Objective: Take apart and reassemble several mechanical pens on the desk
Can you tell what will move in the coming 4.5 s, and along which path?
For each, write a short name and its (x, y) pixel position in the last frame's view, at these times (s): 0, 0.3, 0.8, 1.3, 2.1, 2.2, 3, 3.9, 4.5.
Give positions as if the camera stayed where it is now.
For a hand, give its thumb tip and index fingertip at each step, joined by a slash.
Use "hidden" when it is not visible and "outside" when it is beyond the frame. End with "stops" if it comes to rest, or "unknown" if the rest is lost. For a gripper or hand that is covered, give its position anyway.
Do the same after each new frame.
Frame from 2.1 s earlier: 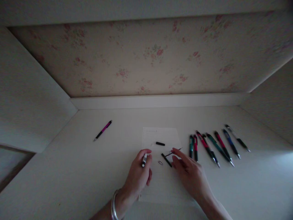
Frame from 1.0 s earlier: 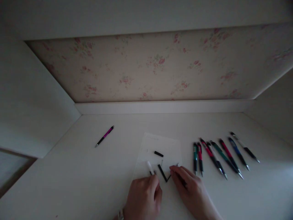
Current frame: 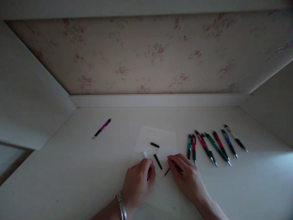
white pen barrel with black clip: (145, 155) (145, 156) (151, 170) stops
thin ink refill: (168, 170) (170, 166) (167, 169) (165, 172) (162, 172) (165, 167) (160, 161) stops
left hand: (151, 168)/(153, 171) (151, 167)/(152, 172) (142, 153)/(141, 155) (143, 143)/(144, 141) (140, 146)/(144, 144) (138, 149)/(144, 143) (148, 160)/(150, 155) (151, 162)/(152, 159) (152, 164)/(151, 158)
right hand: (171, 160)/(166, 160) (182, 158)/(174, 155) (171, 167)/(166, 169) (167, 169)/(164, 172) (162, 171)/(160, 174) (163, 171)/(160, 173) (166, 166)/(160, 161) stops

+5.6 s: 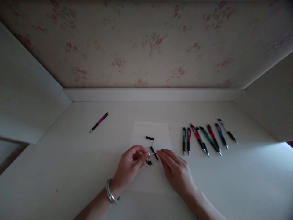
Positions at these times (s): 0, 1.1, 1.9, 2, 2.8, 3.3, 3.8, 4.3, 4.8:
white pen barrel with black clip: (148, 161) (148, 161) (148, 161) (148, 161) (145, 149) (142, 145) stops
thin ink refill: (154, 153) (154, 143) (154, 138) (153, 139) (157, 139) (156, 139) (155, 140) (160, 140) (156, 137)
left hand: (148, 154)/(147, 153) (151, 143)/(151, 143) (151, 139)/(149, 134) (152, 140)/(150, 134) (135, 156)/(139, 148) (140, 148)/(143, 147) stops
right hand: (163, 158)/(156, 152) (161, 147)/(155, 143) (160, 140)/(155, 139) (160, 140)/(155, 139) (161, 140)/(156, 138) (160, 141)/(155, 139) (160, 141)/(155, 140) (158, 145)/(152, 141) (155, 154)/(145, 146)

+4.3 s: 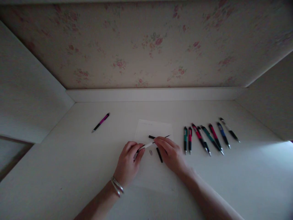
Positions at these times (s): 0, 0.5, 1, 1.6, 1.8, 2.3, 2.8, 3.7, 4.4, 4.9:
white pen barrel with black clip: (145, 147) (143, 146) (147, 147) (146, 148) (144, 149) (136, 150) (134, 149) (137, 151) hidden hidden
thin ink refill: (161, 139) (157, 137) (158, 139) (155, 144) (153, 146) (142, 139) (138, 139) (143, 145) (152, 150) (148, 153)
black tapered pen tube: (160, 155) (160, 155) (160, 155) (160, 155) (160, 155) (160, 155) (158, 155) (160, 144) (159, 146) (153, 149)
left hand: (143, 149)/(144, 146) (142, 148)/(144, 146) (143, 150)/(146, 148) (142, 151)/(146, 144) (143, 152)/(147, 148) (139, 148)/(141, 145) (136, 148)/(138, 140) (140, 151)/(143, 151) (145, 155)/(149, 151) (145, 155)/(148, 155)
right hand: (159, 144)/(153, 140) (156, 153)/(146, 146) (159, 139)/(155, 138) (153, 146)/(153, 156) (151, 148)/(149, 157) (159, 141)/(155, 143) (157, 150)/(156, 146) (162, 146)/(158, 142) (165, 143)/(158, 143) (157, 149)/(153, 148)

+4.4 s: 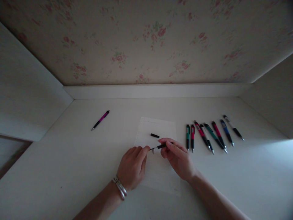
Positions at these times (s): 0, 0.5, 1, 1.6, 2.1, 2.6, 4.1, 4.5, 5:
black tapered pen tube: (163, 146) (156, 149) (152, 151) (152, 152) stops
right hand: (167, 142)/(160, 141) (159, 148)/(155, 146) (153, 152)/(151, 151) (152, 152)/(151, 154) (152, 155)/(150, 154) (152, 155)/(151, 150) (150, 156)/(148, 154) (153, 155)/(149, 150) (152, 155)/(148, 150)

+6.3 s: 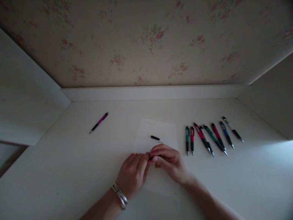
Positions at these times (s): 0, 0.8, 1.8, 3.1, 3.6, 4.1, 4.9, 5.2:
white pen barrel with black clip: hidden hidden hidden hidden hidden (141, 165) (141, 164) (149, 158)
black tapered pen tube: (153, 157) (152, 154) (151, 149) (155, 153) (153, 156) hidden hidden hidden
black rubber grip sleeve: (155, 138) (155, 138) (164, 139) (161, 145) (154, 154) (147, 150) (146, 148) (155, 151)
left hand: (150, 161)/(151, 156) (149, 159)/(151, 155) (149, 152)/(153, 161) (152, 157)/(155, 166) (151, 156)/(156, 162) (144, 149)/(149, 160) (144, 150)/(148, 154) (153, 158)/(151, 157)
right hand: (154, 159)/(150, 157) (156, 163)/(155, 149) (168, 142)/(168, 138) (166, 143)/(161, 139) (156, 154)/(155, 141) (168, 139)/(167, 141) (167, 142)/(164, 143) (152, 153)/(153, 156)

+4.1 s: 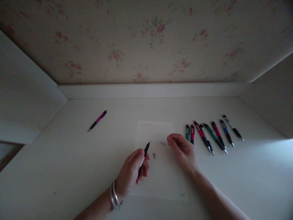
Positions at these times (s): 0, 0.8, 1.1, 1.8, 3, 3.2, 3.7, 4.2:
white pen barrel with black clip: (141, 164) (140, 164) (148, 158) (149, 156) (151, 156) (150, 159) (151, 158) (148, 163)
black rubber grip sleeve: (146, 149) (145, 147) (155, 150) (158, 146) (160, 145) (159, 146) (159, 147) (156, 149)
left hand: (144, 148)/(148, 159) (143, 149)/(147, 153) (152, 157)/(150, 156) (149, 152)/(152, 164) (152, 156)/(153, 159) (155, 160)/(151, 160) (154, 157)/(152, 166) (148, 151)/(152, 162)
right hand: (168, 138)/(167, 140) (166, 141)/(163, 141) (152, 152)/(152, 155) (155, 150)/(156, 149) (156, 148)/(157, 145) (155, 149)/(156, 146) (153, 151)/(154, 147) (155, 152)/(154, 142)

